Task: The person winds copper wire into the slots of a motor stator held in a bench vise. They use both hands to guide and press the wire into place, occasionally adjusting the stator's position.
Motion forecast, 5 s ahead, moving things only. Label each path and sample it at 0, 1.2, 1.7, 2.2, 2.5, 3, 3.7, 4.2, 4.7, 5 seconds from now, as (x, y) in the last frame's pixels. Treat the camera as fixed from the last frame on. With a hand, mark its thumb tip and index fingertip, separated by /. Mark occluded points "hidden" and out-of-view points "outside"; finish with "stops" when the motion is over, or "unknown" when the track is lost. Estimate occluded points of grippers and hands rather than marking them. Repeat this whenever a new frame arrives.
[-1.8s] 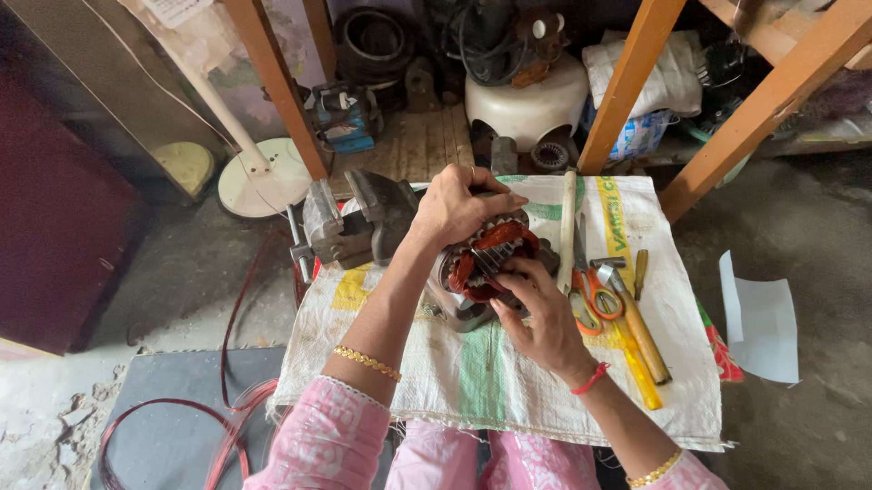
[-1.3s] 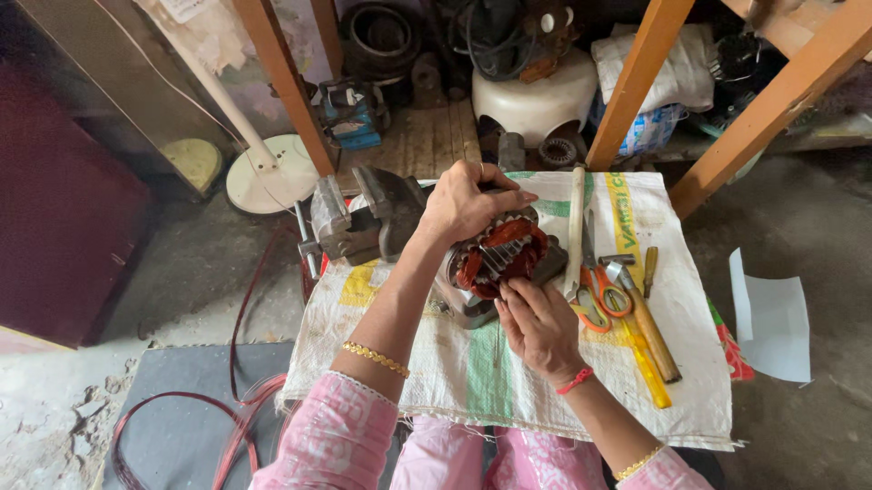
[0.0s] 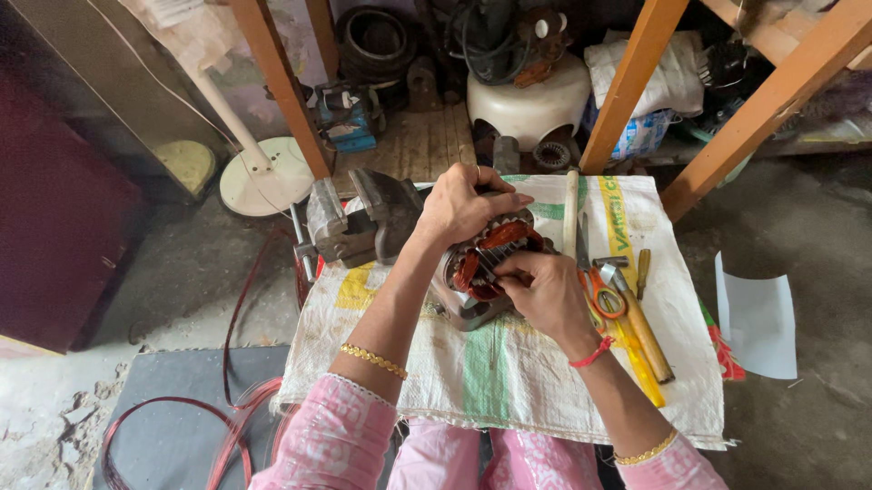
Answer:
left hand: (526, 202)/(508, 196) (527, 203)/(510, 196) (529, 204)/(513, 186) (450, 249)/(452, 202) (428, 234)/(442, 219) (427, 242)/(436, 226) (431, 242)/(439, 228) (430, 242)/(449, 233) (423, 242)/(427, 248) (427, 245)/(434, 229)
right hand: (505, 279)/(501, 268) (497, 275)/(504, 267) (495, 273)/(512, 252) (507, 274)/(502, 264) (504, 270)/(499, 260) (511, 274)/(499, 264) (503, 262)/(496, 252) (495, 279)/(506, 279) (508, 279)/(507, 282) (509, 282)/(506, 283)

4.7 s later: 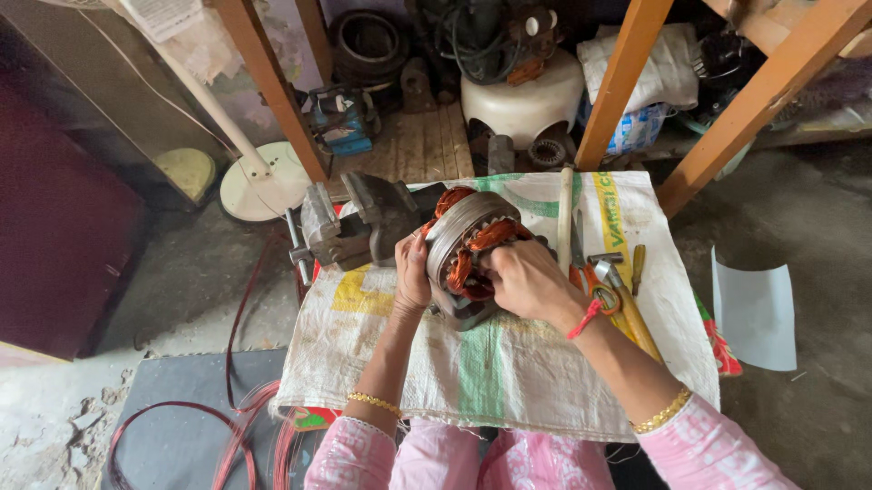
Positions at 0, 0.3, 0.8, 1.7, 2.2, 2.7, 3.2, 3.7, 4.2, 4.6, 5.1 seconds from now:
small white insulation strip: hidden hidden hidden hidden hidden hidden (547, 279) (601, 268) stops
left hand: (418, 242)/(422, 247) (421, 244)/(428, 228) (419, 248)/(427, 229) (419, 246)/(428, 231) (416, 250)/(424, 228) (417, 250)/(425, 229) (417, 252)/(423, 231) (417, 250)/(427, 236) (413, 249)/(422, 233) (404, 228)/(434, 226) (443, 238)/(454, 229)
right hand: (501, 276)/(500, 280) (501, 279)/(498, 280) (505, 279)/(500, 281) (504, 287)/(490, 282) (506, 295)/(484, 282) (509, 295)/(492, 285) (562, 293)/(552, 287) (490, 305)/(504, 268) (477, 295)/(506, 265) (479, 286)/(494, 273) (491, 269)/(504, 277)

